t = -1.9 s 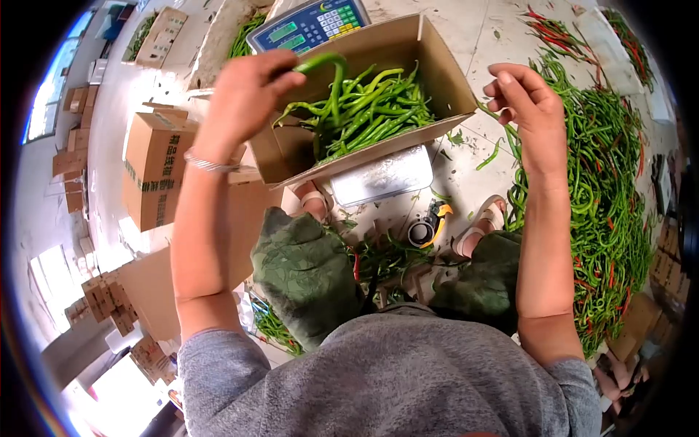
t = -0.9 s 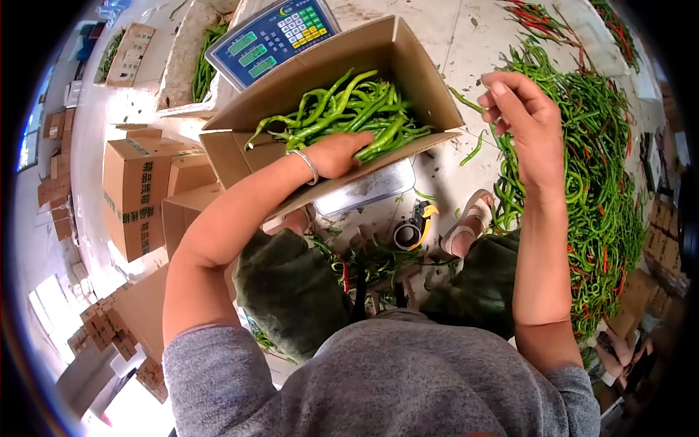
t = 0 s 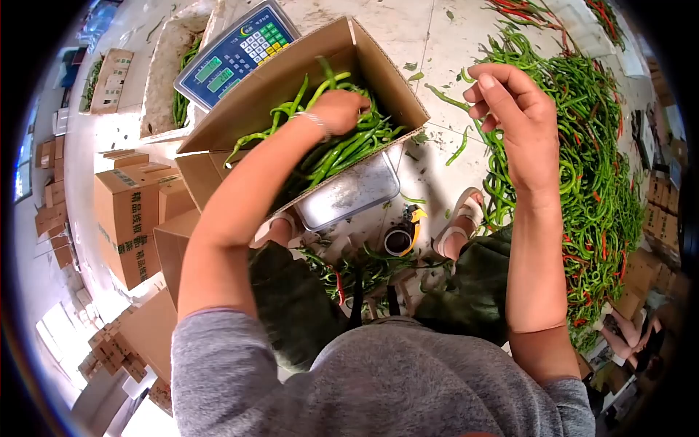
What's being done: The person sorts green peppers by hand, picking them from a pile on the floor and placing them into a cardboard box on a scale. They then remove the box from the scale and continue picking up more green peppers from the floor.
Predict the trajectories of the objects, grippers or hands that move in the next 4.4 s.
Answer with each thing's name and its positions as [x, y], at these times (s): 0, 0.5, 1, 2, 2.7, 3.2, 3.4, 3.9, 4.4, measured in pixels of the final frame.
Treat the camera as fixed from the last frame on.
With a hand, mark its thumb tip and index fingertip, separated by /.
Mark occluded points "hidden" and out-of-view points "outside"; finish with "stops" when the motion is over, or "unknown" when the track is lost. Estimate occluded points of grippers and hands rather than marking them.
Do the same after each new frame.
long wavy green pepper: [330, 79] [242, 59] hidden hidden hidden hidden hidden hidden hidden
straight green pepper: hidden hidden hidden hidden hidden hidden [355, 90] [274, 42] hidden
left hand: [352, 115]/[359, 113] [171, 102]/[196, 64] unknown
right hand: [485, 78]/[472, 75] [476, 64]/[464, 62] [461, 63]/[451, 62] [500, 62]/[486, 58] [527, 88]/[509, 78] [549, 126]/[533, 116] [555, 110]/[538, 102] [560, 112]/[543, 100] [503, 92]/[488, 82]

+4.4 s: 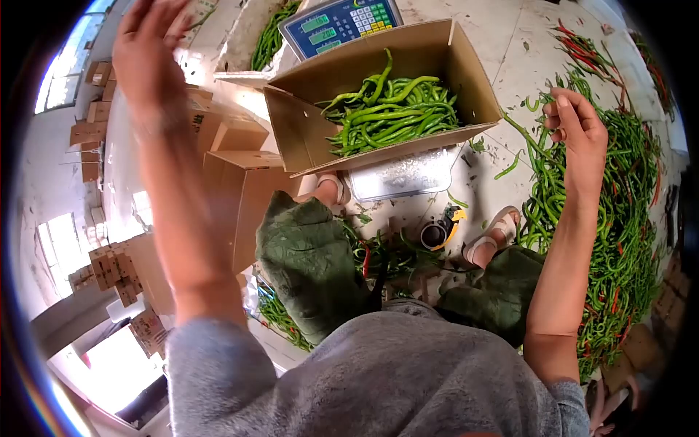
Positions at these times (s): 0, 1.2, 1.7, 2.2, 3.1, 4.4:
large curved green pepper: hidden [372, 113] [376, 69] [372, 106] [372, 106] hidden
left hand: outside [404, 257]/[420, 249] [379, 259]/[404, 246] [386, 254]/[407, 241] [403, 257]/[425, 244] [412, 243]/[421, 237]
right hand: [562, 99]/[552, 92] [382, 116]/[384, 109] [364, 87]/[374, 92] [384, 50]/[386, 42] [452, 124]/[449, 125] [438, 66]/[436, 57]

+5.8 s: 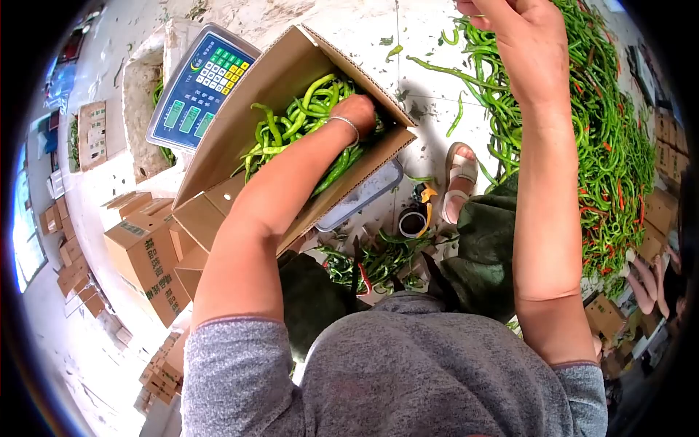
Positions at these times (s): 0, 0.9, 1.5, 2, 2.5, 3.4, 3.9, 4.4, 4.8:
bent dark green pepper: hidden hidden [363, 138] [350, 147] [307, 92] hidden hidden hidden hidden
left hand: [366, 118]/[366, 114] [360, 129]/[363, 122] [363, 124]/[373, 126] [365, 129]/[372, 126] [209, 95]/[227, 72] [265, 143]/[278, 119] [306, 191]/[316, 144] [294, 200]/[315, 178] [299, 207]/[319, 188]
right hand: outside outside outside outside [479, 11]/outside [487, 28]/[474, 15] [480, 37]/[476, 30] [469, 35]/[468, 29] [462, 37]/[460, 30]

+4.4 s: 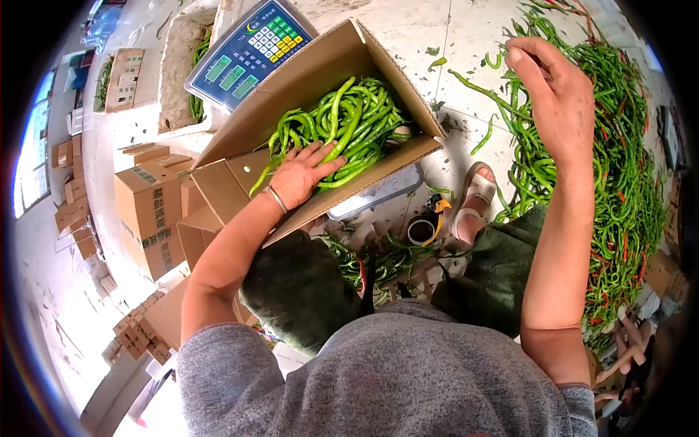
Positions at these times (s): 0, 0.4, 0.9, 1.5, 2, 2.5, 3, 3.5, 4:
long curved light green pepper: [347, 133] [347, 133] [282, 98] [241, 141] [260, 152] [290, 139] [247, 82] [335, 118] [334, 115]
left hand: [317, 177]/[342, 160] [320, 185]/[343, 171] [262, 166]/[267, 115] [222, 215]/[228, 155] [237, 197]/[258, 149] [266, 165]/[285, 125] [231, 142]/[225, 98] [246, 141]/[244, 113] [316, 155]/[316, 127]
right hand: [518, 53]/[517, 49] [512, 53]/[510, 48] [514, 54]/[510, 50] [475, 57]/[464, 42] [376, 159]/[349, 137] [416, 85]/[390, 76] [495, 22]/[480, 26] [504, 16]/[485, 14] [513, 27]/[490, 18]

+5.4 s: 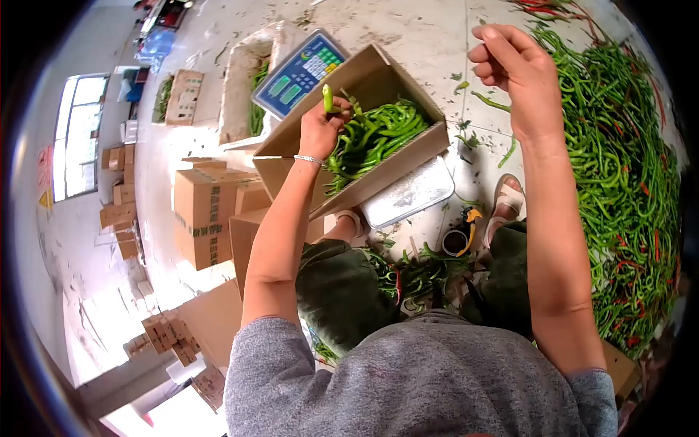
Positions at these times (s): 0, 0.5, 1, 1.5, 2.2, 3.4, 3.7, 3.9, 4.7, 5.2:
light green pepper: [328, 98] [330, 99] [317, 146] hidden hidden hidden hidden hidden hidden hidden
handful of curly green peppers: hidden hidden hidden hidden hidden [602, 155] [600, 149] [569, 146] [509, 107] [509, 107]
left hand: [343, 117]/[347, 108] [321, 132]/[316, 114] [312, 154]/[320, 136] [221, 90]/[213, 76] [365, 154]/[362, 125] [510, 220]/[509, 215] [505, 228]/[505, 224] [508, 224]/[508, 220] [498, 202]/[499, 201] [501, 187]/[503, 187]
right hand: [490, 33]/[476, 35] [523, 43]/[510, 42] [492, 51]/[481, 52] [520, 61]/[507, 59] [622, 63]/[612, 58] [610, 153]/[616, 174] [601, 152]/[608, 152] [585, 156]/[592, 149] [588, 156]/[589, 154] [555, 174]/[561, 167]

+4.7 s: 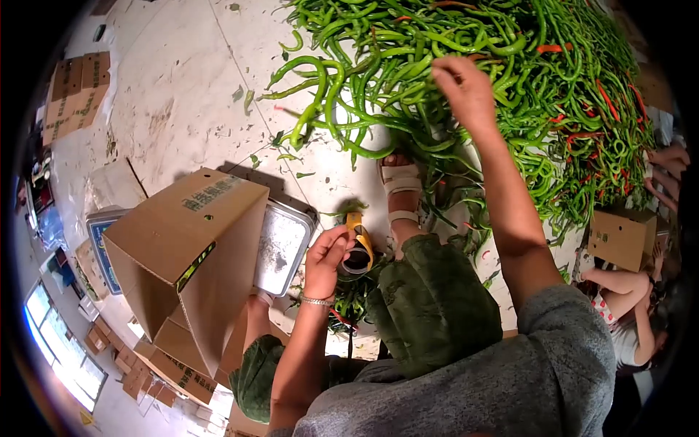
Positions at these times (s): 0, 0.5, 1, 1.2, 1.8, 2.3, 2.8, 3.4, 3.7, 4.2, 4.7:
bunch of long green peppers: hidden [376, 119] [363, 127] [373, 140] [367, 178] [283, 180] [277, 186] [294, 181] [279, 179] [273, 193] [276, 194]
small curved green pepper: hidden hidden hidden hidden hidden hidden hidden [309, 161] [304, 147] [319, 186] [319, 186]
left hand: [341, 239]/[346, 229] [336, 214]/[342, 205] [327, 209]/[336, 201] [333, 187]/[345, 178] [374, 169]/[385, 153] [301, 166]/[300, 151] [281, 177]/[288, 174] [293, 172]/[306, 150] [277, 163]/[284, 142] [270, 179]/[274, 172] [272, 181]/[276, 173]
right hand: [437, 74]/[438, 68] [409, 125]/[409, 112] [387, 137]/[387, 127] [399, 161]/[396, 168] [402, 200]/[395, 187] [348, 118]/[360, 117] [344, 101]/[352, 101] [338, 173]/[339, 164] [330, 159]/[329, 152] [333, 61]/[337, 54] [341, 63]/[341, 54]

